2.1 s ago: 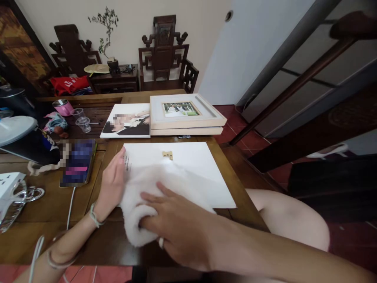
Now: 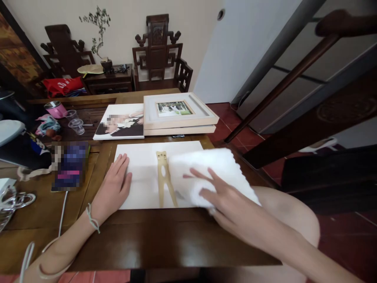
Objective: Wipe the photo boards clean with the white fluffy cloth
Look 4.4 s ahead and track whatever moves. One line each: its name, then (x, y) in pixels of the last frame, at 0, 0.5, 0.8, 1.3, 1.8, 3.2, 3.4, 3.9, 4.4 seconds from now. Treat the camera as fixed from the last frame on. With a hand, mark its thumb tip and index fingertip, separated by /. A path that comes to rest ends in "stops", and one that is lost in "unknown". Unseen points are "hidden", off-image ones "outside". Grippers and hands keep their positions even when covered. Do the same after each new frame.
white fluffy cloth: (212, 178) (199, 153) (198, 161) (206, 177) (188, 183) (156, 152) (156, 166) (158, 162) (151, 193)
right hand: (215, 205)/(196, 205) (202, 163)/(193, 166) (200, 178)/(188, 181) (220, 195)/(197, 191) (188, 212)/(166, 207) (146, 166)/(136, 160) (142, 189)/(134, 183) (151, 178)/(141, 174) (141, 219)/(133, 220)

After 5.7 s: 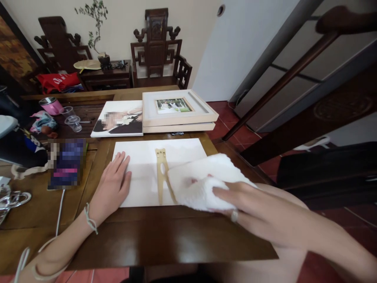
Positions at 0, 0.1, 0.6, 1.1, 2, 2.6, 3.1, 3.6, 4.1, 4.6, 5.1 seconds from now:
white fluffy cloth: (209, 183) (207, 169) (200, 159) (202, 159) (204, 159) (224, 210) (195, 145) (215, 198) (187, 178) (174, 154) (177, 215)
right hand: (231, 204)/(202, 198) (222, 190)/(200, 186) (203, 176)/(196, 178) unknown

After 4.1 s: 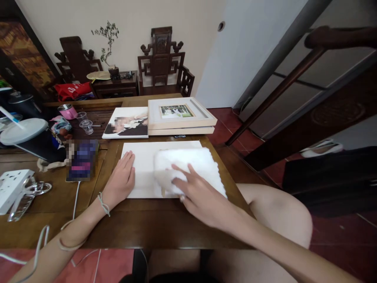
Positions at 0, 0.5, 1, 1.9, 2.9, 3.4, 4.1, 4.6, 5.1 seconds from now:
white fluffy cloth: (187, 172) (176, 152) (178, 202) (165, 184) (161, 150) (177, 144) (204, 161) (206, 172) (200, 150)
right hand: (186, 193)/(172, 192) (171, 160)/(162, 161) (179, 239)/(164, 240) (170, 209)/(158, 211) (140, 150)/(142, 155) (162, 136)/(162, 139) (207, 170)/(192, 165) (217, 197)/(202, 195) (192, 154)/(193, 159)

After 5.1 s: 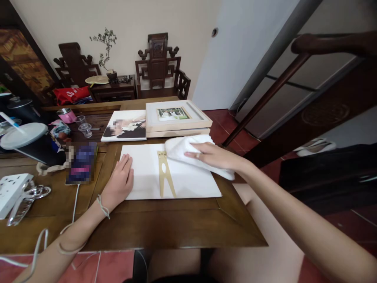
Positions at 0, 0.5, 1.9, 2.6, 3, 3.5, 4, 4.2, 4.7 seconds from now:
white fluffy cloth: (196, 151) (214, 197) (175, 156) (167, 154) (173, 196) (157, 150) (158, 178) (157, 155) (151, 190)
left hand: (133, 169)/(133, 158) (133, 169)/(134, 158) (133, 170)/(134, 158) (133, 169)/(135, 158) (133, 170)/(134, 159) (131, 171)/(134, 158) (130, 172)/(134, 159) (130, 167)/(132, 156) (119, 157)/(126, 150)
right hand: (188, 155)/(190, 160) (234, 221)/(209, 213) (169, 166)/(159, 166) (166, 167)/(155, 167) (174, 226)/(160, 229) (148, 162)/(138, 159) (163, 197)/(153, 203) (150, 167)/(141, 166) (151, 203)/(146, 210)

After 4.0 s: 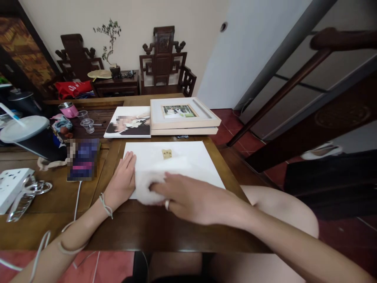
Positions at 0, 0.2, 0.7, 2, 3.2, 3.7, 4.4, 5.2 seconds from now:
white fluffy cloth: (165, 178) (163, 154) (158, 190) (215, 184) (201, 148) (219, 193) (198, 144) (194, 151)
left hand: (134, 170)/(138, 157) (134, 165)/(136, 154) (123, 155)/(130, 147) (139, 169)/(141, 156) stops
right hand: (170, 198)/(159, 204) (156, 166)/(146, 164) (157, 204)/(152, 211) (235, 203)/(212, 194) (198, 155)/(201, 160) (241, 218)/(217, 211) (193, 149)/(196, 154) (186, 154)/(184, 159)

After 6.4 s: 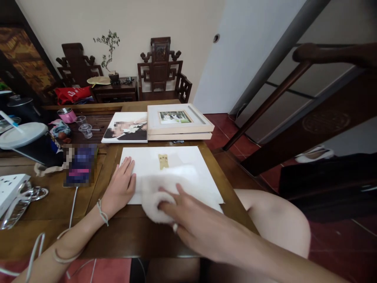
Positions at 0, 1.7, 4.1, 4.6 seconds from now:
white fluffy cloth: (176, 191) (146, 186) (207, 193) (190, 151)
left hand: (135, 174)/(137, 162) (116, 158)/(123, 153) (134, 174)/(136, 164) (134, 174)/(135, 164)
right hand: (179, 219)/(162, 220) (136, 215)/(125, 214) (229, 206)/(207, 197) (192, 164)/(186, 167)

